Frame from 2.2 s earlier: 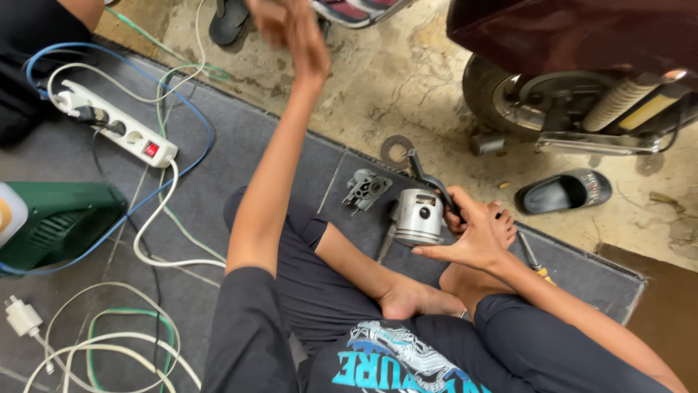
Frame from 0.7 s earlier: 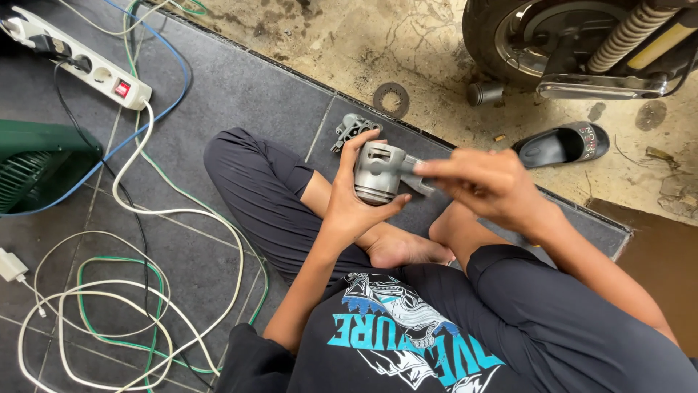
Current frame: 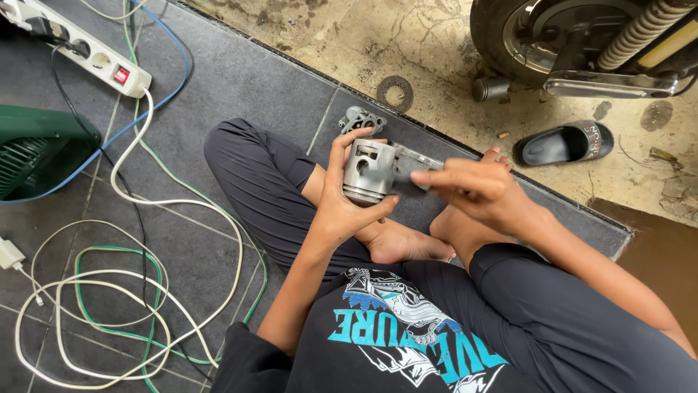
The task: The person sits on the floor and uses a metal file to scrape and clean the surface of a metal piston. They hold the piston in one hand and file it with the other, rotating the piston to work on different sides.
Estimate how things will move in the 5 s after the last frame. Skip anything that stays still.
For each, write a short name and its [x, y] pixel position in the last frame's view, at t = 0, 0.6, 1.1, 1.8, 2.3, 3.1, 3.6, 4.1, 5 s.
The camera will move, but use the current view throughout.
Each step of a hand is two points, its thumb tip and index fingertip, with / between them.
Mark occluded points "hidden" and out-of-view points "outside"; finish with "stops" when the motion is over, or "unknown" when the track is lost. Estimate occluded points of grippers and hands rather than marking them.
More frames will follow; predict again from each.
black-handled wire brush: [425, 180] [417, 185] [413, 191] [416, 186] [418, 175] [416, 164] [401, 186] [415, 166] [420, 159]
left hand: [397, 195]/[370, 129] [389, 199]/[361, 132] [384, 196]/[357, 131] [388, 204]/[363, 135] [386, 203]/[367, 137] [385, 197]/[363, 132] [387, 197]/[364, 133] [382, 196]/[358, 130] [391, 200]/[371, 129]
right hand: [433, 185]/[416, 172] [424, 191]/[406, 179] [424, 191]/[405, 182] [428, 190]/[410, 178] [425, 183]/[404, 168] [416, 180]/[396, 164] [411, 190]/[389, 173] [416, 180]/[396, 159] [422, 171]/[404, 152]

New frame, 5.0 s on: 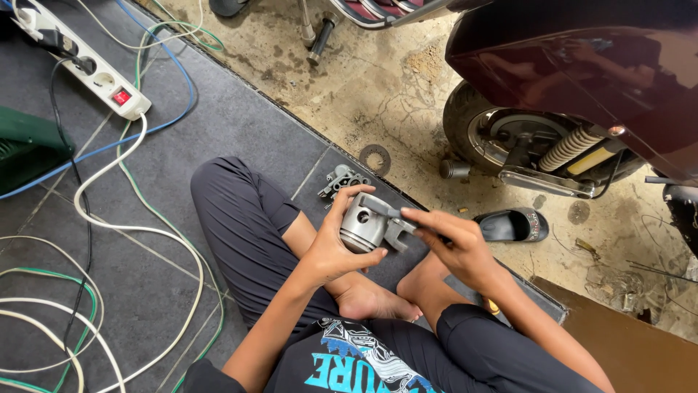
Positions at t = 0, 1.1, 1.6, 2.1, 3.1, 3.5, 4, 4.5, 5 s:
silver metal piston: [364, 223] [355, 215] stops
black-handled wire brush: [412, 218] [411, 211] [396, 234] [400, 225] [395, 232] [406, 214] [395, 232] [395, 239] [405, 222]
left hand: [383, 251]/[372, 187] [374, 243]/[361, 183] stops
right hand: [412, 229]/[399, 210] [411, 229]/[393, 210] [409, 239]/[390, 223] [407, 236]/[390, 218] [403, 241]/[386, 223] [407, 229]/[391, 210] [403, 242]/[386, 225] [403, 245]/[387, 228] [404, 237]/[390, 218]

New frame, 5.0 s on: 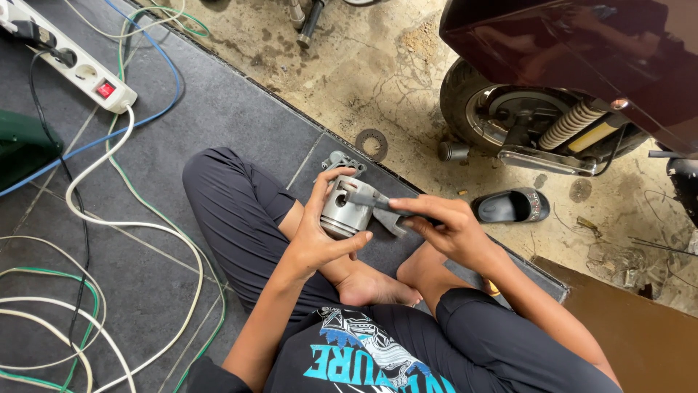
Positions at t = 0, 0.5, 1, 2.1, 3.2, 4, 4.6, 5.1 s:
black-handled wire brush: [400, 209] [392, 219] [391, 220] [399, 202] [388, 227] [401, 204] [400, 202] [386, 224]

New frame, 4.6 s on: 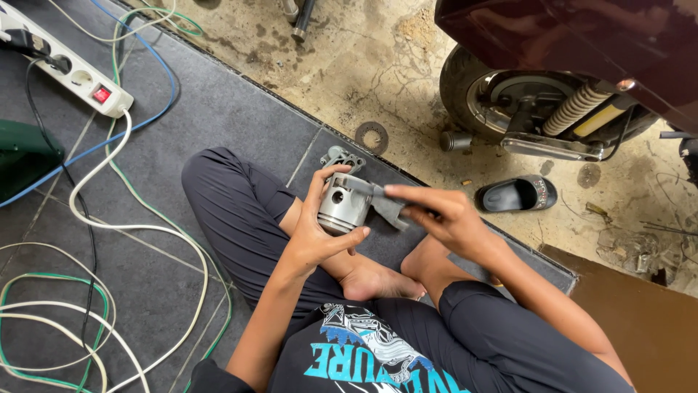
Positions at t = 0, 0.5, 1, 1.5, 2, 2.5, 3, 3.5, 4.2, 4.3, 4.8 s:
black-handled wire brush: [397, 195] [384, 219] [389, 211] [397, 192] [385, 214] [387, 215] [397, 194] [386, 213] [394, 195] [386, 216] [393, 201]
right hand: [401, 211]/[385, 191] [390, 226]/[372, 208] [394, 222]/[377, 204] [400, 210]/[383, 192] [393, 223]/[375, 206] [391, 223]/[372, 202] [397, 210]/[380, 188] [393, 222]/[375, 204] [398, 210]/[379, 190] [393, 224]/[373, 204] [397, 215]/[378, 197]

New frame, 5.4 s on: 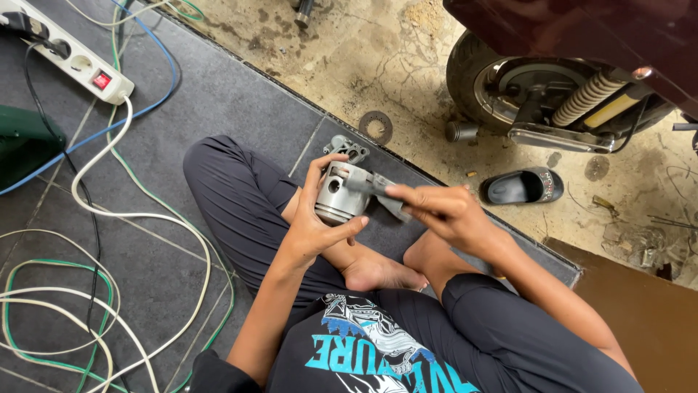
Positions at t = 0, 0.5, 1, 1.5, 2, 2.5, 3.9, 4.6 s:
black-handled wire brush: [398, 193] [395, 195] [387, 209] [398, 190] [387, 209] [392, 201] [397, 193] [397, 195]

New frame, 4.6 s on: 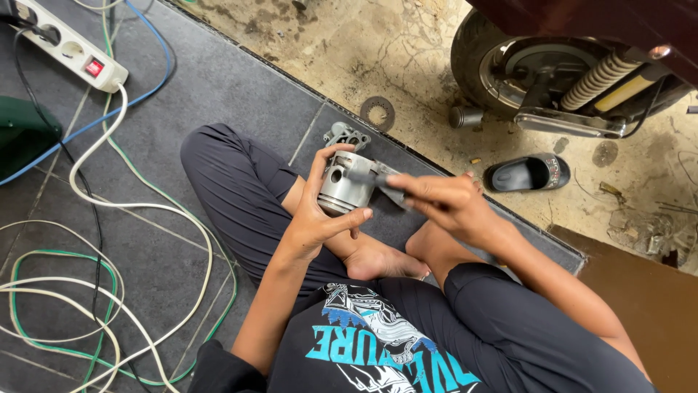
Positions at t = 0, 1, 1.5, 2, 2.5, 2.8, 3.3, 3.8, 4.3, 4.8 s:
silver metal piston: [347, 182] [347, 182] [349, 183] [359, 187] [408, 208] [426, 222] [447, 234] [448, 235] [455, 237] [456, 241]
black-handled wire brush: [398, 184] [392, 197] [402, 189] [424, 182] [503, 202] [511, 207] [523, 210] [523, 209] [526, 200] [526, 199]
left hand: [369, 210]/[351, 146] [370, 211]/[353, 146] [371, 215]/[356, 147] [380, 224]/[364, 143] [434, 260]/[422, 155] [458, 280]/[443, 166] [477, 296]/[465, 175] [477, 300]/[457, 179] [481, 295]/[459, 182] [476, 295]/[463, 184]
right hand: [402, 199]/[383, 177] [400, 206]/[382, 186] [404, 201]/[388, 181] [427, 198]/[415, 178] [504, 221]/[503, 187] [522, 229]/[488, 207] [526, 237]/[479, 189] [525, 236]/[468, 186] [526, 232]/[470, 189] [524, 231]/[490, 204]

